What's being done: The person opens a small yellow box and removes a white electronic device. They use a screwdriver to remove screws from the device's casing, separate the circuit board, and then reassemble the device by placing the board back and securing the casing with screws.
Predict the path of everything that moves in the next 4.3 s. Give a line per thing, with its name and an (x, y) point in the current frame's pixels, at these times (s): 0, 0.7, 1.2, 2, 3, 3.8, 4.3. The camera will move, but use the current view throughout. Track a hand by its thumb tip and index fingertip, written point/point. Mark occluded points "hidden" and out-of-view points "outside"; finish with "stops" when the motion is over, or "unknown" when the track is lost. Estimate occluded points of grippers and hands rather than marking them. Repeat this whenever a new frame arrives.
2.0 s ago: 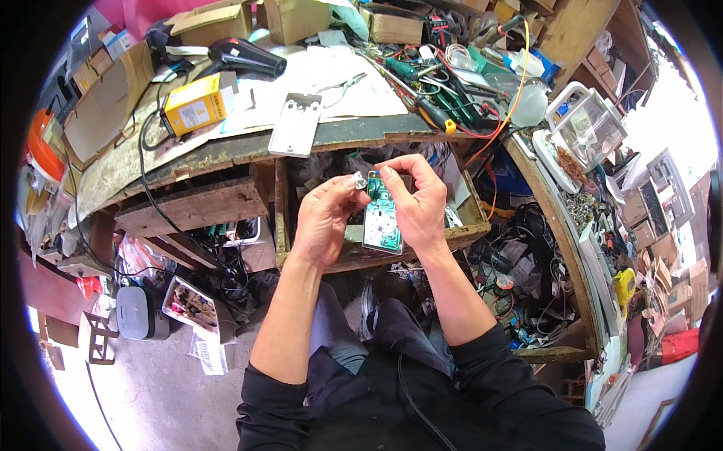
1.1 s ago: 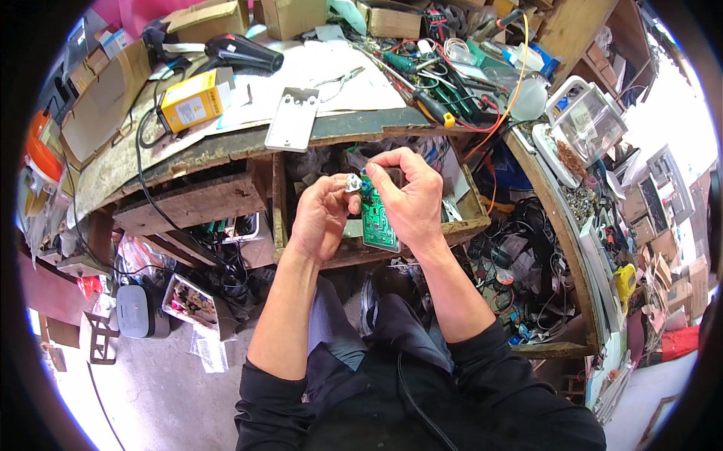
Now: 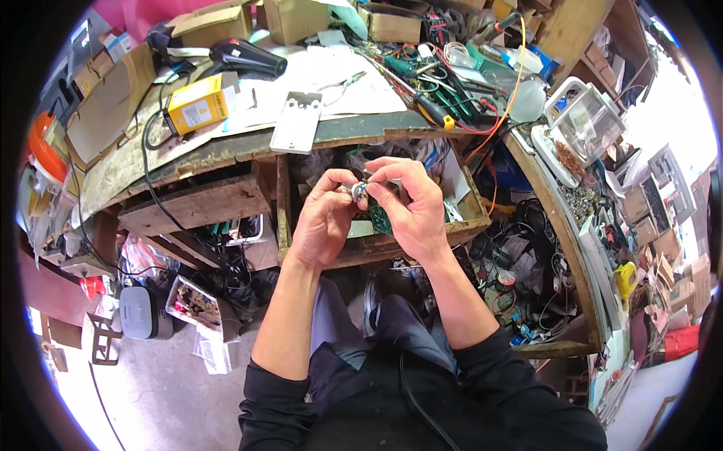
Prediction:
green circuit board in white casing half: (380, 214) (384, 216) (383, 216) (383, 214) (386, 184) (343, 114) (351, 114)
left hand: (346, 195)/(351, 181) (356, 191)/(360, 183) (353, 188)/(359, 180) (356, 194)/(354, 177) (351, 177)/(353, 162) (280, 343)/(286, 347) (304, 354)/(316, 365)
right hand: (371, 189)/(376, 181) (375, 181)/(379, 175) (378, 184)/(379, 176) (380, 193)/(381, 185) (390, 150)/(389, 146) (364, 91)/(368, 79) (295, 273)/(294, 249)

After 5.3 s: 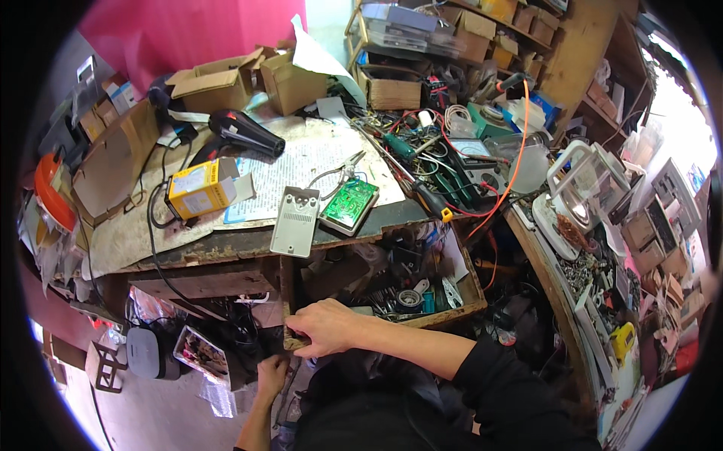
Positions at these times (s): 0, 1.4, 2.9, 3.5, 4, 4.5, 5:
green circuit board in white casing half: (349, 205) (366, 188) (354, 218) (341, 227) (341, 232) (340, 228) (337, 227)
left hand: (287, 360)/(289, 362) (269, 196)/(269, 193) (278, 203)/(273, 195) (289, 213)/(283, 190) (310, 208)/(311, 185) (309, 201)/(310, 182) (312, 200)/(305, 180)
right hand: (302, 351)/(305, 331) (356, 214)/(365, 163) (356, 256)/(346, 185) (350, 259)/(325, 192) (351, 263)/(327, 199) (348, 262)/(327, 196) (346, 263)/(324, 194)

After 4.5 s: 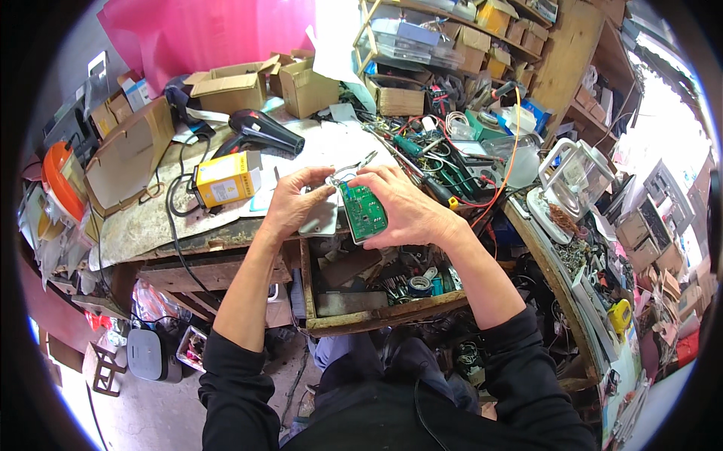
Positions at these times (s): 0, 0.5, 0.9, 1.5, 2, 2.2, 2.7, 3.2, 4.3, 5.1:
long screwdriver with black and yellow handle: (427, 182) (427, 182) (427, 182) (427, 182) (427, 182) (427, 182) (423, 177) (455, 135) (515, 146) (513, 147)
small silver metal connector: (332, 180) (332, 183) (339, 184) (318, 195) (338, 181) (339, 180) (332, 176) stops
right hand: (370, 242)/(353, 182) (368, 244)/(349, 182) (363, 250)/(348, 185) (365, 247)/(353, 180) (366, 240)/(360, 175) (362, 237)/(361, 180) (430, 191)/(441, 177) (474, 148)/(490, 138) (560, 130)/(560, 130) (560, 132)/(560, 131)

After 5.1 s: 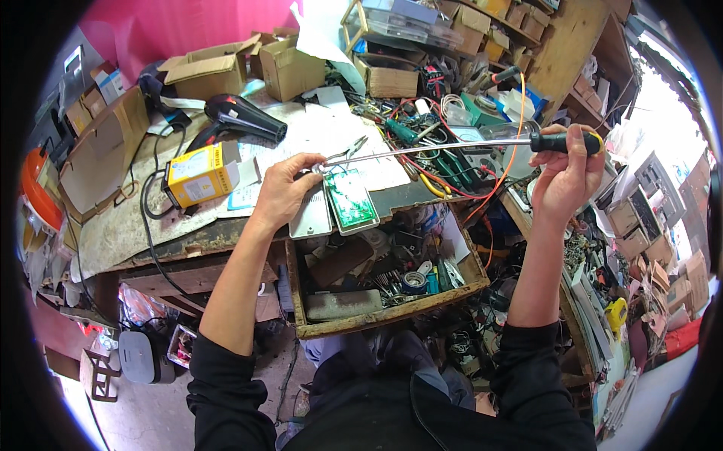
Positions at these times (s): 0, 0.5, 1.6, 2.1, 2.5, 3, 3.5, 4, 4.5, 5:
green circuit board in white casing half: (351, 201) (351, 201) (351, 201) (351, 201) (351, 201) (351, 201) (337, 198) (343, 188) (339, 178) (338, 174)
white casing cover: (311, 214) (311, 214) (311, 214) (311, 214) (311, 214) (311, 214) (311, 214) (311, 214) (306, 194) (307, 202)
long screwdriver with black and yellow handle: (526, 142) (526, 143) (522, 110) (416, 162) (408, 166) (402, 177) stops
left hand: (319, 177)/(323, 162) (319, 177)/(323, 162) (319, 178)/(322, 163) (314, 177)/(319, 161) (312, 175)/(319, 157) (315, 173)/(320, 156) (312, 175)/(314, 158) (314, 183)/(310, 165) (283, 183)/(268, 163) (291, 192)/(282, 173)
right hand: (577, 129)/(576, 128) (576, 129)/(574, 127) (553, 101)/(561, 94) (408, 174)/(414, 168) (400, 175)/(404, 171) (408, 173)/(412, 163) (326, 224)/(352, 161) (345, 203)/(349, 163) (333, 183)/(334, 160) (331, 181)/(330, 168)

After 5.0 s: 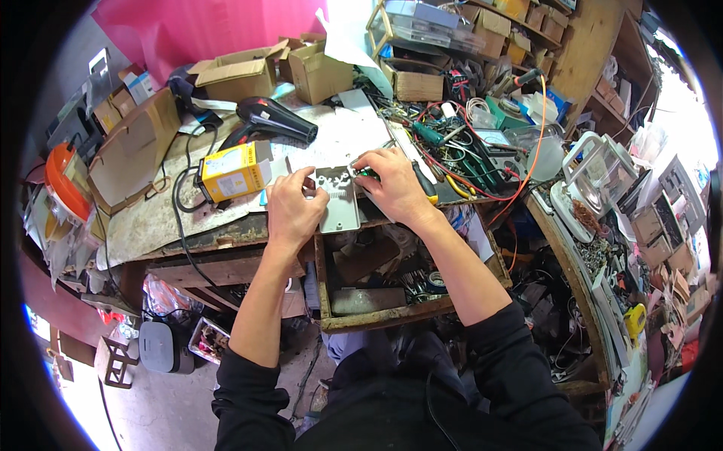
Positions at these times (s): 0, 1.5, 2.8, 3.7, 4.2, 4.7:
green circuit board in white casing half: (366, 174) hidden (387, 198) stops
white casing cover: (337, 200) (349, 208) (351, 204) (350, 204) (350, 204) (338, 189)
small silver metal connector: (351, 171) (347, 180) (355, 176) (353, 176) (362, 178) (375, 166)
left hand: (321, 191)/(313, 172) (345, 194)/(337, 168) (349, 203)/(335, 161) (341, 196)/(337, 166) (341, 194)/(336, 168) (322, 183)/(307, 159)
right hand: (360, 181)/(359, 168) (360, 179)/(362, 173) (359, 188)/(362, 170) (359, 186)/(363, 171) (361, 188)/(365, 168) (375, 174)/(373, 161)

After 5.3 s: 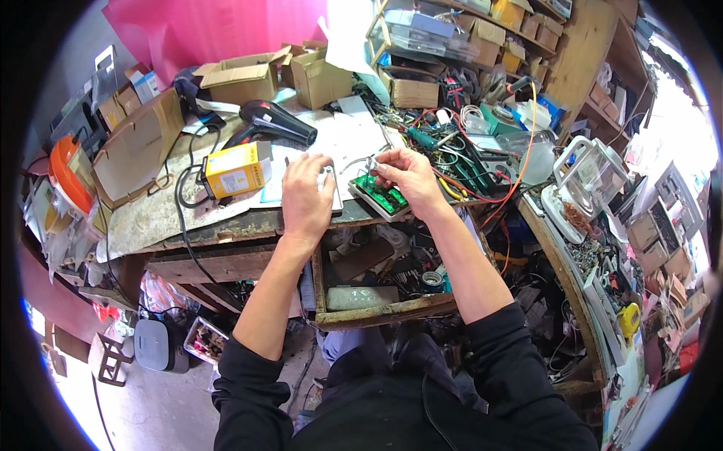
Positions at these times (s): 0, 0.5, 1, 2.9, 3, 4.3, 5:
small silver metal connector: (371, 165) (366, 165) (365, 168) (348, 155) (349, 157) (350, 163) (350, 165)
short blue-handled screwdriver: hidden hidden hidden hidden hidden (413, 185) (380, 170)
left hand: (329, 176)/(325, 158) (363, 175)/(359, 164) (353, 177)/(354, 162) (344, 161)/(347, 145) (344, 162)/(348, 148) (349, 169)/(348, 163) (351, 169)/(350, 165)
right hand: (378, 166)/(376, 160) (376, 166)/(374, 162) (373, 170)/(371, 165) (462, 264)/(459, 260) (460, 272)/(458, 268) (400, 192)/(407, 174) (374, 174)/(380, 160)

